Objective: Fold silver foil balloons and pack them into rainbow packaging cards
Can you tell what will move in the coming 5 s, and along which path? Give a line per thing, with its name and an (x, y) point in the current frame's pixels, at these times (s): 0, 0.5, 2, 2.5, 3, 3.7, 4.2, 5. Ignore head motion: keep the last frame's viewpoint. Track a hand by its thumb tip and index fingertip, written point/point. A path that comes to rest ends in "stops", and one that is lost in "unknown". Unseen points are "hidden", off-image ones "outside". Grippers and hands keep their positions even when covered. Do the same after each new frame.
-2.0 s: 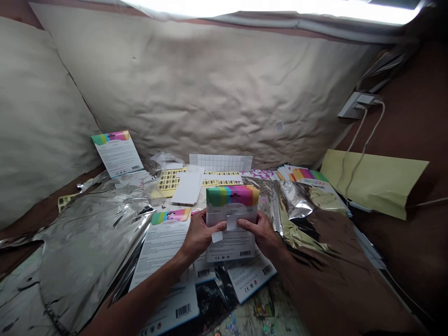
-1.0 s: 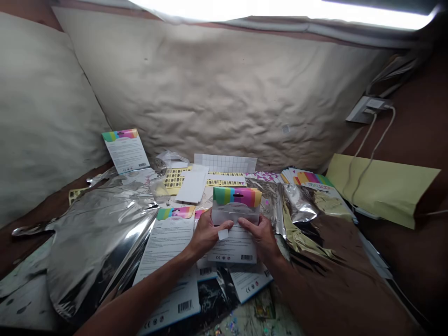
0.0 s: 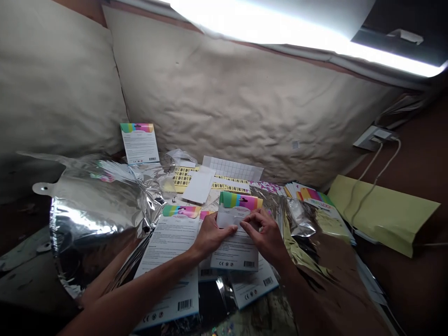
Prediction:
banded bundle of rainbow balloon packs: (237, 231) (236, 228) (176, 249) hidden hidden hidden hidden hidden
stack of rainbow balloon packs: (173, 247) (173, 247) (173, 247) (173, 247) (173, 247) (178, 234) (251, 255) (275, 233)
rainbow balloon pack: hidden hidden hidden (207, 247) (207, 247) (201, 255) (197, 260) (207, 237)
left hand: (240, 226)/(237, 219) (239, 223)/(235, 215) (129, 255)/(148, 238) unknown
right hand: (243, 221)/(244, 224) (241, 215)/(260, 193) (220, 285)/(213, 255) unknown

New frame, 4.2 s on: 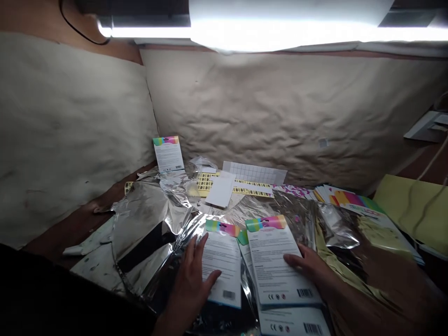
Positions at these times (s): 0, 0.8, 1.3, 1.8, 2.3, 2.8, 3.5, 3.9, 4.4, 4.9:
stack of rainbow balloon packs: (278, 261) (302, 239) (297, 244) (292, 250) (287, 255) (276, 241) (257, 258) (253, 241) stops
rainbow balloon pack: (169, 154) (169, 154) (169, 154) (167, 151) (236, 235) hidden hidden hidden hidden hidden
rainbow balloon pack: (222, 262) (231, 239) hidden hidden hidden hidden hidden hidden hidden hidden
left hand: (213, 267)/(207, 234) (228, 241)/(226, 224) (195, 182)/(197, 179) (168, 144)/(168, 149) (233, 223)/(231, 218) (280, 259)/(256, 212) (256, 241)/(236, 209) (242, 225)/(231, 203) (236, 201)/(231, 184) (225, 193)/(220, 175)
right hand: (284, 252)/(275, 242) (323, 235)/(314, 217) unknown

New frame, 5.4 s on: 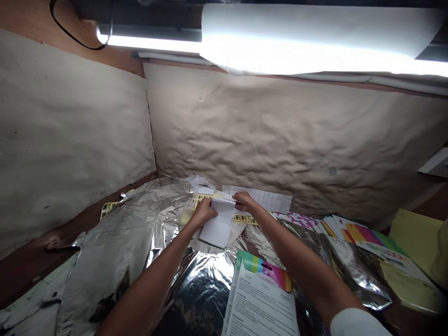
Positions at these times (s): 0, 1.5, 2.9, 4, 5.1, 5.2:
stack of rainbow balloon packs: (262, 297) (262, 297) (262, 297) (262, 297) (267, 329) (268, 328)
long white paper strip: hidden hidden hidden (293, 211) outside outside
stack of white paper sheets: (218, 221) (211, 211) (223, 226) (236, 228) stops
left hand: (219, 212)/(218, 205) (217, 189)/(219, 189) (216, 187)/(216, 182) (263, 221)/(260, 207) outside/(274, 332) outside/(275, 333)
right hand: (231, 194)/(232, 195) (225, 188)/(225, 174) (216, 193)/(211, 191) (309, 207)/(308, 206) outside outside

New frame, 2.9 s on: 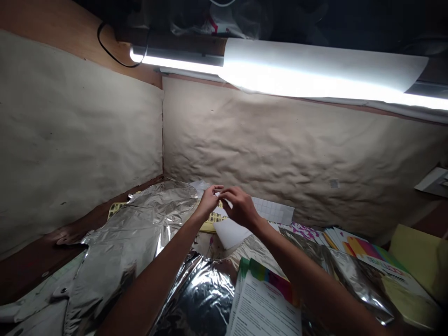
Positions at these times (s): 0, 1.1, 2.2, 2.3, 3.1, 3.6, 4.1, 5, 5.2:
stack of rainbow balloon packs: (266, 301) (266, 301) outside outside (272, 335) (270, 289) (263, 292) outside outside
long white paper strip: hidden (300, 218) outside outside (308, 327) outside outside hidden hidden
stack of white paper sheets: (230, 231) (242, 234) stops
left hand: (223, 193)/(222, 189) (270, 227)/(266, 214) outside outside outside (269, 314)/(243, 262) outside/(256, 280) outside/(277, 328) outside
right hand: (224, 199)/(219, 197) (312, 217)/(311, 216) outside outside (286, 330)/(276, 324) (284, 321)/(278, 296) (278, 329)/(269, 293) outside outside

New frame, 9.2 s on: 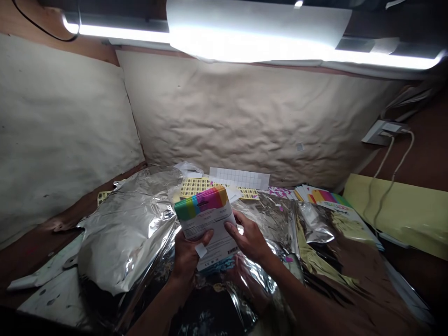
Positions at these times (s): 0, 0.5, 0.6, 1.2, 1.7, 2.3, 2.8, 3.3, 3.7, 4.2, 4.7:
stack of rainbow balloon packs: (208, 227) (216, 238) (217, 238) (217, 240) (225, 239) (223, 236) (232, 232) (227, 235) (225, 236) (223, 239) (214, 236)
long white paper strip: (206, 222) (219, 227) (220, 227) (215, 229) (222, 237) (222, 238) (223, 229) (219, 228) (219, 236) (223, 236) (211, 233)
small white sticker: (201, 250) (202, 252) (201, 252) (202, 253) (206, 260) (207, 256) (196, 251) (192, 238) (201, 246) (206, 251) (203, 246)
left hand: (213, 232)/(204, 216) (218, 235)/(215, 226) (218, 235)/(215, 224) (218, 241)/(214, 228) (221, 247)/(217, 232) (220, 245)/(217, 227) (205, 229)/(201, 222) (206, 226)/(215, 230) (215, 230)/(219, 225) (219, 235)/(215, 228) (212, 230)/(207, 225)
right hand: (226, 224)/(224, 214) (227, 232)/(224, 230) (226, 234)/(223, 231) (224, 242)/(218, 235) (226, 249)/(224, 235) (227, 248)/(223, 235) (237, 235)/(233, 226) (236, 233)/(228, 223) (233, 236)/(225, 227) (229, 239)/(222, 230) (232, 232)/(231, 224)

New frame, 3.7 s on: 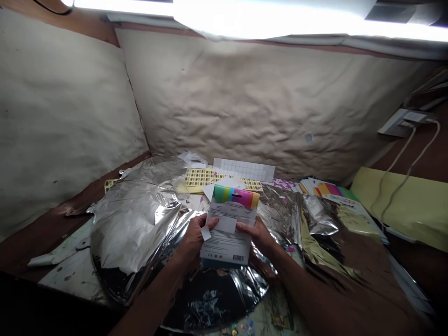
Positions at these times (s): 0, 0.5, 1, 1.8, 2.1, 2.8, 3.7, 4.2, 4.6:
stack of rainbow balloon packs: (230, 225) (227, 228) (219, 224) (216, 222) (221, 220) (228, 228) (247, 211) hidden hidden
long white paper strip: (226, 224) (228, 226) (220, 222) (218, 218) (222, 217) (228, 222) (247, 205) hidden hidden
small white sticker: (206, 233) (210, 238) (208, 233) (228, 219) (229, 217) hidden hidden hidden hidden
left hand: (219, 219)/(223, 214) (223, 223)/(220, 217) (217, 219)/(211, 214) (215, 216)/(207, 211) (221, 220)/(212, 214) (223, 220)/(217, 215) (219, 216)/(209, 200) unknown
right hand: (238, 225)/(230, 216) (234, 227)/(227, 219) (237, 221)/(235, 213) (234, 220)/(234, 220) (233, 218)/(234, 217) (238, 215)/(234, 207) (255, 207)/(251, 205) (260, 233)/(247, 207) (212, 253)/(209, 235)

